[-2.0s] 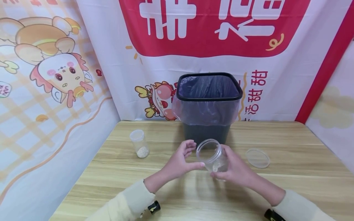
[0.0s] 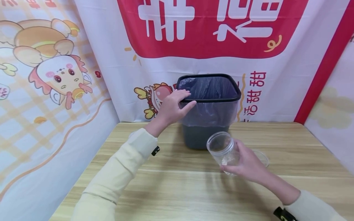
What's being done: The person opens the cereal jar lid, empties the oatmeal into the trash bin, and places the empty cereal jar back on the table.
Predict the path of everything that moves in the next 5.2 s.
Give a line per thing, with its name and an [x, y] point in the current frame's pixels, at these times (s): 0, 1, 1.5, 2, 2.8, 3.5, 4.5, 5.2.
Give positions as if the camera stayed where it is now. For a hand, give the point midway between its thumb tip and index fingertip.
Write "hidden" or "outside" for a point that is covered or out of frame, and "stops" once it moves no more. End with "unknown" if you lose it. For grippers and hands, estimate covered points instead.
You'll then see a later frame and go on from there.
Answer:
wide clear plastic jar: [224, 151] [248, 120] [254, 92] [242, 74] [232, 71] [225, 76] [218, 78] [217, 79]
right hand: [221, 154] [242, 122] [248, 96] [238, 79] [231, 74] [226, 75] [217, 76] [213, 81]

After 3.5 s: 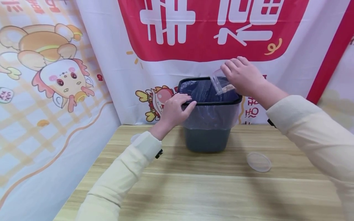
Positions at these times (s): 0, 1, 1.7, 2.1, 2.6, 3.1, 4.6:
wide clear plastic jar: [226, 79] [219, 80] [218, 82] [218, 84] [218, 81] [217, 83] [215, 76]
right hand: [227, 78] [218, 79] [214, 84] [215, 85] [215, 80] [213, 82] [212, 78]

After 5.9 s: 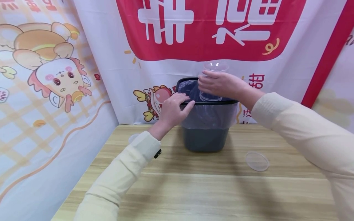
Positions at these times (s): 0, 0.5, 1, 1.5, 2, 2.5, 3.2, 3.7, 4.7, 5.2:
wide clear plastic jar: [213, 82] [214, 81] [216, 76] [227, 69] [238, 71] [245, 74] [253, 86] [255, 98] [254, 120] [250, 123]
right hand: [210, 83] [210, 83] [216, 76] [227, 70] [239, 71] [248, 78] [252, 91] [250, 98] [249, 117] [245, 123]

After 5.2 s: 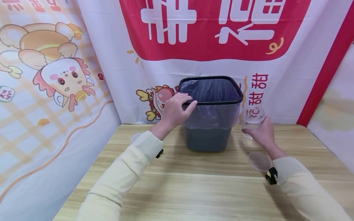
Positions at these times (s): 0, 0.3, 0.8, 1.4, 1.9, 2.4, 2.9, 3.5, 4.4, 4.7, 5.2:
wide clear plastic jar: [253, 123] [251, 127] [250, 132] [250, 135] stops
right hand: [248, 123] [246, 127] [246, 132] [246, 133] [246, 133] [246, 133] [247, 134] [253, 137] [248, 150] [240, 156] [226, 161]

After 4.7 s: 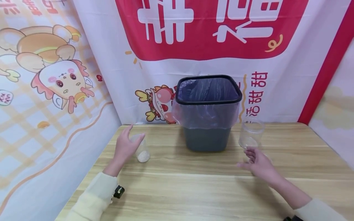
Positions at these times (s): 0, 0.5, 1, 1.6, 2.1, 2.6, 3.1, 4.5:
small lidded jar of oatmeal: [141, 149] [141, 149] [140, 148] [140, 149] [146, 149] [159, 153] [175, 158] [197, 165]
left hand: [135, 129] [137, 140] [141, 146] [141, 150] [147, 151] [160, 156] [173, 163] [192, 169]
right hand: [239, 155] [225, 161] [215, 165] [207, 168] [205, 165] [201, 162] [194, 158] [197, 153]

